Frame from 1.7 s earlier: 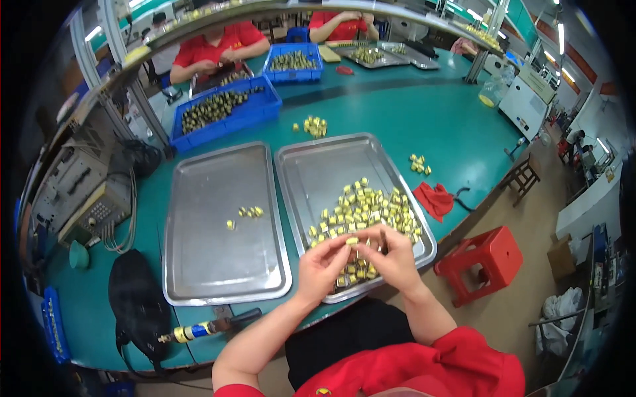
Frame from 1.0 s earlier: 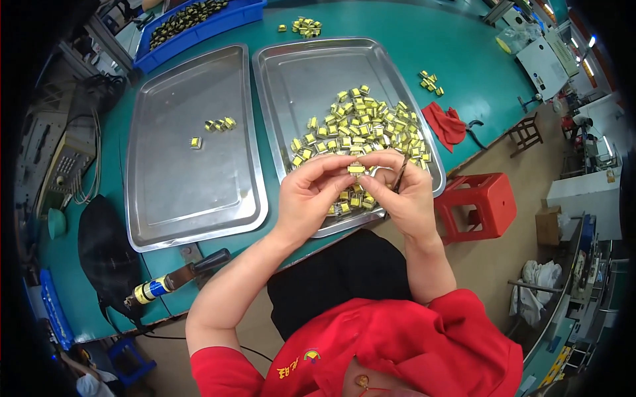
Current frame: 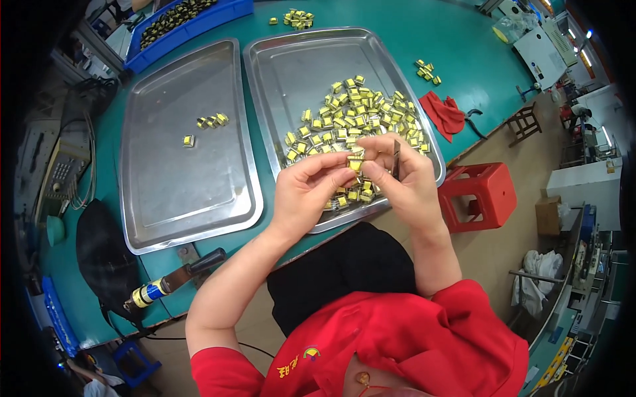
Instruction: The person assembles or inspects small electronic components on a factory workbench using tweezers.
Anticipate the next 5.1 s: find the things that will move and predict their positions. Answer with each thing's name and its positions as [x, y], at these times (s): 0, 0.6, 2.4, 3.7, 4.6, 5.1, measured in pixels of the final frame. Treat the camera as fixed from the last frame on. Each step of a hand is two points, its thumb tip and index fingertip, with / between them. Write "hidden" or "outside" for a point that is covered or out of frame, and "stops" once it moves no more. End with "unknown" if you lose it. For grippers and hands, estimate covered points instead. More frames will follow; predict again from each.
metal tweezers: [396, 161] [398, 165] [389, 170] [445, 187] [422, 189] [386, 168]
small yellow transformer: [355, 163] [353, 161] [348, 161] [329, 156] [333, 153] [338, 158]
left hand: [346, 173]/[349, 156] [346, 173]/[347, 153] [344, 172]/[346, 152] [329, 162]/[328, 149] [334, 163]/[330, 147] [335, 167]/[334, 148]
right hand: [365, 168]/[363, 153] [364, 171]/[362, 150] [358, 176]/[356, 155] [431, 185]/[425, 188] [396, 189]/[392, 188] [357, 175]/[353, 160]

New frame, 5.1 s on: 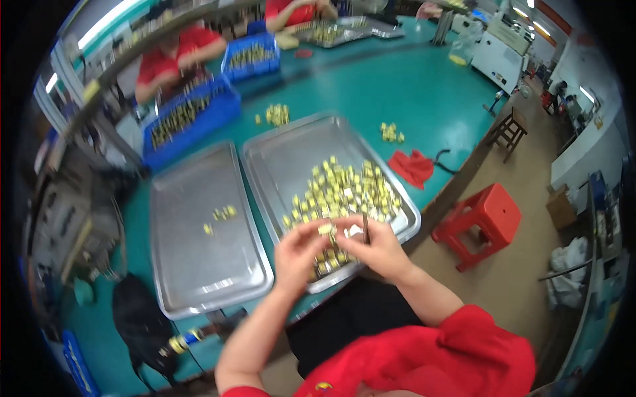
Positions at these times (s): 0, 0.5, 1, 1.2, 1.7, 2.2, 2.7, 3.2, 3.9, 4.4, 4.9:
metal tweezers: [366, 229] [373, 235] [376, 234] [376, 234] [376, 233] [375, 233] [374, 235] [371, 233] [382, 232] [388, 231] [399, 217]
small yellow transformer: [326, 229] [337, 233] [339, 231] [339, 231] [337, 230] [337, 230] [336, 230] [334, 233] [323, 216] [313, 223] [306, 235]
left hand: [324, 237]/[322, 222] [334, 242]/[331, 225] [337, 244]/[334, 221] [336, 243]/[334, 222] [334, 243]/[333, 222] [333, 240]/[329, 218] [335, 243]/[335, 220] [334, 245]/[334, 221] [318, 224]/[323, 208] [302, 222]/[313, 210] [298, 230]/[307, 210]
right hand: [342, 240]/[338, 229] [346, 237]/[341, 223] [349, 234]/[343, 222] [349, 234]/[344, 222] [349, 238]/[344, 223] [346, 236]/[341, 220] [345, 240]/[346, 225] [344, 240]/[343, 226] [380, 240]/[381, 227] [380, 236]/[379, 227] [379, 219]/[370, 218]

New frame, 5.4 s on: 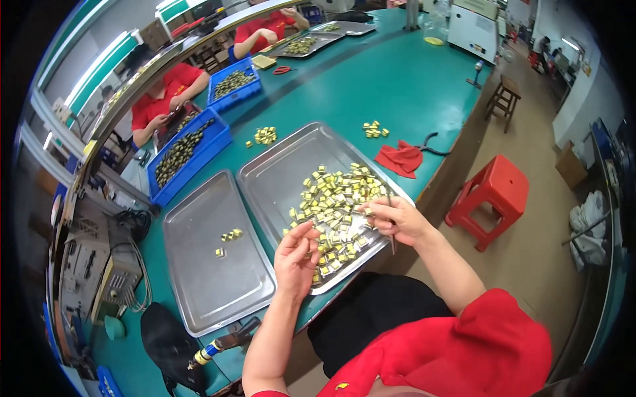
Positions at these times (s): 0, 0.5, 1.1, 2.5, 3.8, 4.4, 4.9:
metal tweezers: [392, 218] [392, 217] [400, 240] [367, 237] [372, 239] [363, 221] [368, 229]
small yellow transformer: [369, 211] [370, 226] [385, 233] [336, 241] [340, 245] [323, 236] [330, 240]
left hand: [304, 237]/[307, 223] [317, 252]/[320, 238] [317, 249]/[323, 237] [338, 253]/[330, 238] [339, 254]/[336, 239] [323, 246]/[322, 227] [322, 246]/[326, 229]
right hand: [373, 207]/[361, 211] [373, 218]/[366, 220] [384, 225]/[380, 227] [344, 240]/[339, 231] [351, 247]/[346, 235] [361, 224]/[355, 228] [339, 251]/[363, 236]

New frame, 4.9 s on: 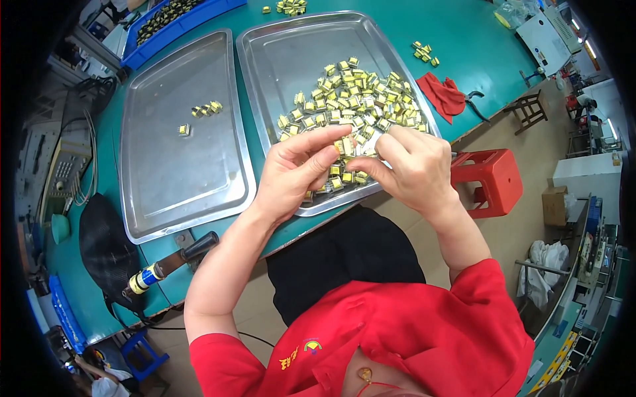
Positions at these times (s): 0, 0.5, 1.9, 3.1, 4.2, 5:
metal tweezers: [402, 153] [405, 159] [406, 163] [403, 162] [422, 145] [474, 140]
small yellow transformer: [346, 147] [347, 153] [349, 155] [350, 152] [323, 139] [335, 142]
left hand: [332, 151]/[344, 130] [337, 155]/[349, 133] [337, 156]/[351, 139] [338, 154]/[360, 139] [321, 142]/[328, 119] [332, 149]/[340, 129]
right hand: [353, 165]/[392, 158] [355, 166]/[387, 158] [354, 169]/[387, 164] [349, 167]/[386, 158] [396, 137]/[413, 135] [461, 136]/[450, 110]

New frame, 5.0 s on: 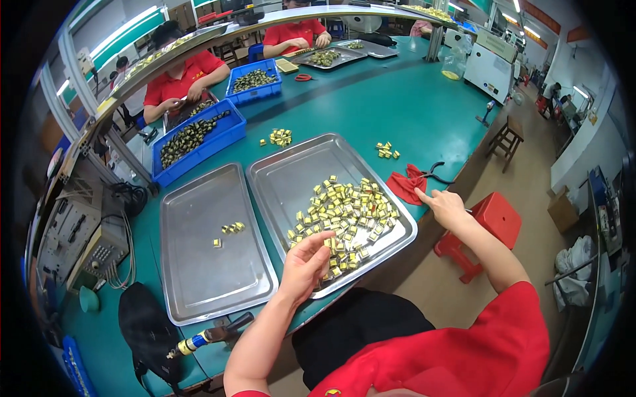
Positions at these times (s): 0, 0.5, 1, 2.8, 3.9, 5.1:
metal tweezers: [447, 203] [431, 190] [435, 171] [376, 249] [364, 248] [369, 242]
left hand: [327, 249]/[331, 233] [318, 248]/[317, 233] [323, 246]/[321, 223] [335, 256]/[325, 242] stops
right hand: [436, 205]/[421, 188] [421, 194]/[429, 197] [427, 175]/[428, 175] [358, 252]/[357, 252] [340, 249]/[337, 238] [343, 252]/[344, 242]

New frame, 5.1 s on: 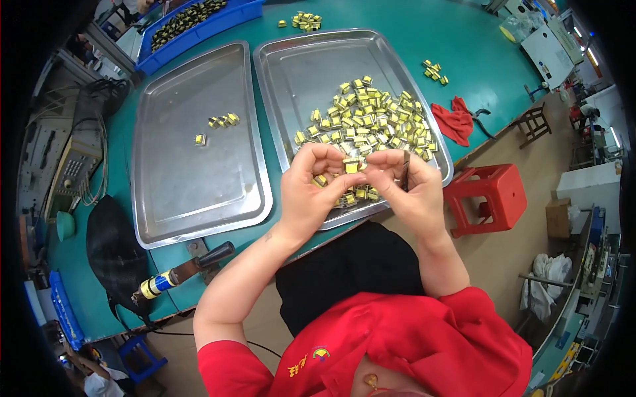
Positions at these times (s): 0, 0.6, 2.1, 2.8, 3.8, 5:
small yellow transformer: [351, 166] [361, 165] [357, 169] [357, 163] [357, 168] [364, 163]
left hand: [358, 176]/[342, 159] [357, 177]/[352, 151] [355, 175]/[357, 158] [358, 174]/[356, 155] [355, 174]/[352, 159] [357, 176]/[357, 136]

